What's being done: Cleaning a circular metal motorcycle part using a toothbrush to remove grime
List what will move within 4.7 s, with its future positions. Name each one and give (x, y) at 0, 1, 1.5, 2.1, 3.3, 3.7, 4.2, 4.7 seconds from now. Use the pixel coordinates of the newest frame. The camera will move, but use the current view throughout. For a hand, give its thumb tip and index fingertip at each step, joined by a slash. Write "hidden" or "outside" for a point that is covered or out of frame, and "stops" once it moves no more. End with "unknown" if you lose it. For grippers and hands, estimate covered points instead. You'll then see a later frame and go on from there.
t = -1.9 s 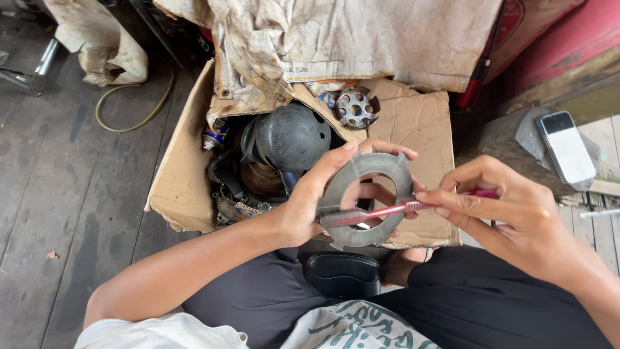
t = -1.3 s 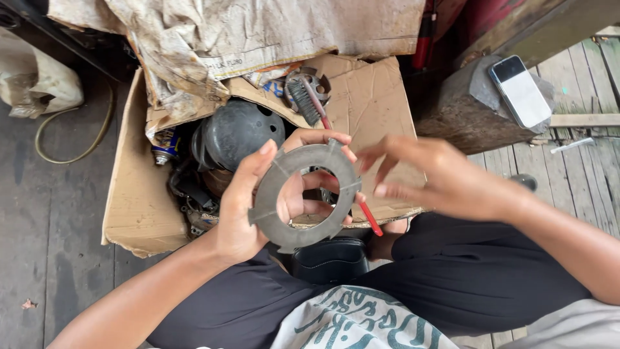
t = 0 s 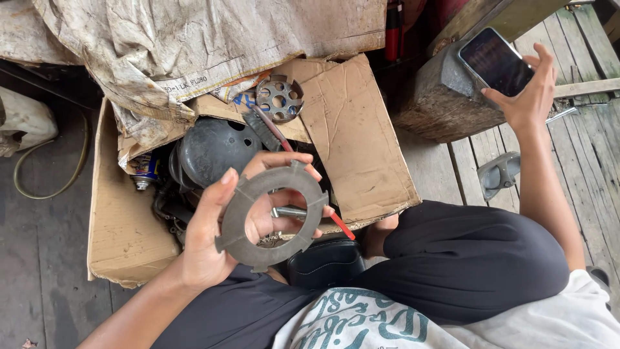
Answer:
grey metal ring plate with tabs: (272, 216) (266, 211) (258, 218) (243, 229) (245, 243) (266, 223) stops
red toothbrush: (300, 173) (300, 173) (300, 173) (300, 173) (333, 143) (344, 173) (336, 188) (335, 207)
smartphone: (497, 64) (484, 56) (476, 64) (476, 65) (466, 81) stops
left hand: (237, 173)/(307, 166) (232, 167)/(305, 159) (222, 174)/(299, 162) (203, 184)/(283, 169) (198, 194)/(282, 173) (213, 171)/(301, 151) (212, 169)/(297, 155) (220, 170)/(300, 159)
right hand: (486, 88)/(537, 47) (471, 81)/(524, 42) (470, 83)/(518, 55) (473, 86)/(515, 57) (358, 181)/(344, 175) (379, 179)/(355, 173) (378, 191)/(350, 185) (381, 194)/(346, 199)

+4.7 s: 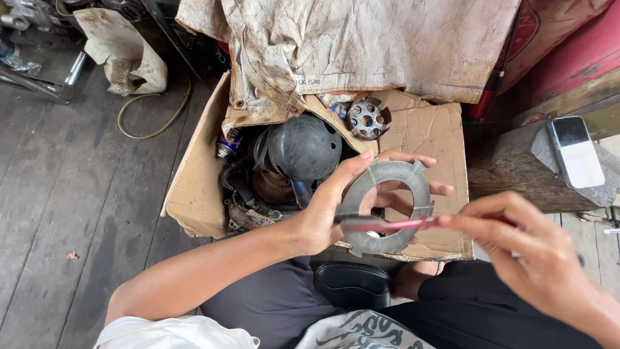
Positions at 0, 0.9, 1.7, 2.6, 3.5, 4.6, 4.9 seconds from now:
red toothbrush: (426, 223) (466, 171) (443, 194) (426, 204) (435, 199) (425, 216) (434, 198)
left hand: (371, 152)/(429, 167) (379, 144)/(436, 166) (375, 145)/(431, 163) (370, 147)/(424, 161) (376, 144)/(430, 159) (370, 146)/(420, 155) (368, 146)/(418, 155)
right hand: (478, 225)/(446, 218) (509, 189)/(493, 172) (489, 207)/(464, 192) (473, 209)/(447, 201) (470, 212)/(448, 194) (463, 226)/(438, 210) (470, 213)/(450, 196)

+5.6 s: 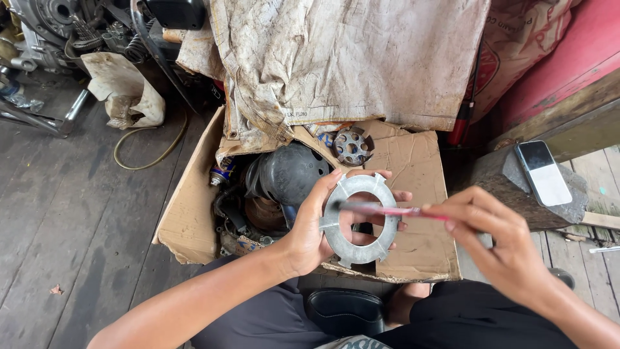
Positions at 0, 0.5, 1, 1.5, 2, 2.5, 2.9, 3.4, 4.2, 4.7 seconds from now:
grey metal ring plate with tabs: (360, 219) (358, 220) (354, 219) (356, 214) (368, 206) (380, 215) (374, 217) (366, 219) stops
red toothbrush: (409, 211) (392, 233) (409, 225) (409, 221) (423, 216) (429, 210) (411, 221) (411, 216) (422, 202) (424, 207)
left hand: (342, 169)/(389, 179) (341, 170)/(389, 180) (334, 170)/(385, 179) (334, 164)/(382, 171) (348, 155)/(397, 165) (363, 165)/(410, 174) (356, 166)/(404, 176) (348, 170)/(398, 178) (348, 170)/(397, 175) (352, 171)/(403, 178)
right hand: (448, 221)/(427, 209) (430, 238)/(406, 228) (443, 231)/(429, 221) (442, 226)/(431, 220) (452, 223)/(445, 215) (450, 221)/(441, 208) (437, 228)/(430, 220) (442, 225)/(432, 215) (447, 217)/(439, 204) (446, 213)/(442, 201)

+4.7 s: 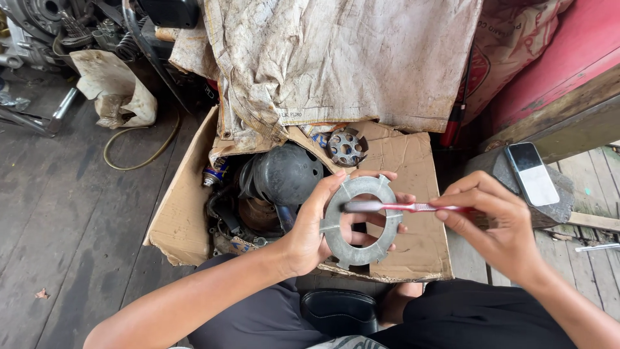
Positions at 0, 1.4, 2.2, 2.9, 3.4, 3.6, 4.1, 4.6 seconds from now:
red toothbrush: (417, 207) (402, 227) (414, 218) (404, 227) (418, 206) (400, 234) (413, 208) (413, 217)
right hand: (438, 213)/(434, 202) (428, 235)/(424, 219) (438, 227)/(433, 212) (430, 234)/(424, 218) (445, 213)/(440, 202) (423, 239)/(414, 225) (438, 214)/(432, 201) (438, 227)/(433, 212)

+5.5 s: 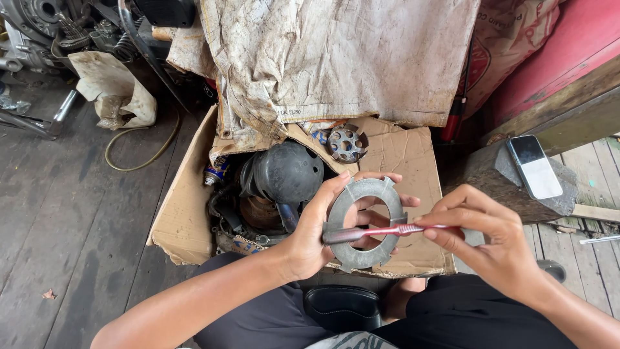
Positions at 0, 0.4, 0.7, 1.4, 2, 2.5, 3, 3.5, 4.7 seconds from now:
red toothbrush: (401, 230) (402, 224) (398, 231) (404, 230) (421, 201) (402, 237) (416, 209) (418, 207) (405, 227)
right hand: (428, 235)/(418, 221) (425, 231)/(419, 213) (424, 236)/(415, 223) (432, 234)/(422, 218) (444, 211)/(439, 198) (430, 237)/(420, 227) (437, 214)/(434, 203) (443, 215)/(441, 202) (434, 234)/(427, 217)

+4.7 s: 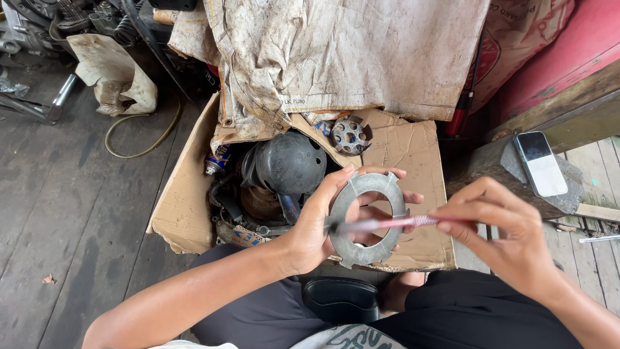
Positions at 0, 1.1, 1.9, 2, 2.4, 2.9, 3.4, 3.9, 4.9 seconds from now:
red toothbrush: (411, 221) (416, 215) (408, 227) (411, 220) (411, 218) (426, 197) (422, 202) (404, 226) (425, 195)
right hand: (440, 229)/(434, 211) (442, 222)/(437, 207) (436, 231)/(428, 218) (437, 226)/(431, 208) (440, 224)/(435, 207) (453, 203)/(450, 191) (447, 210)/(444, 197) (433, 230)/(425, 216) (449, 208)/(445, 194)

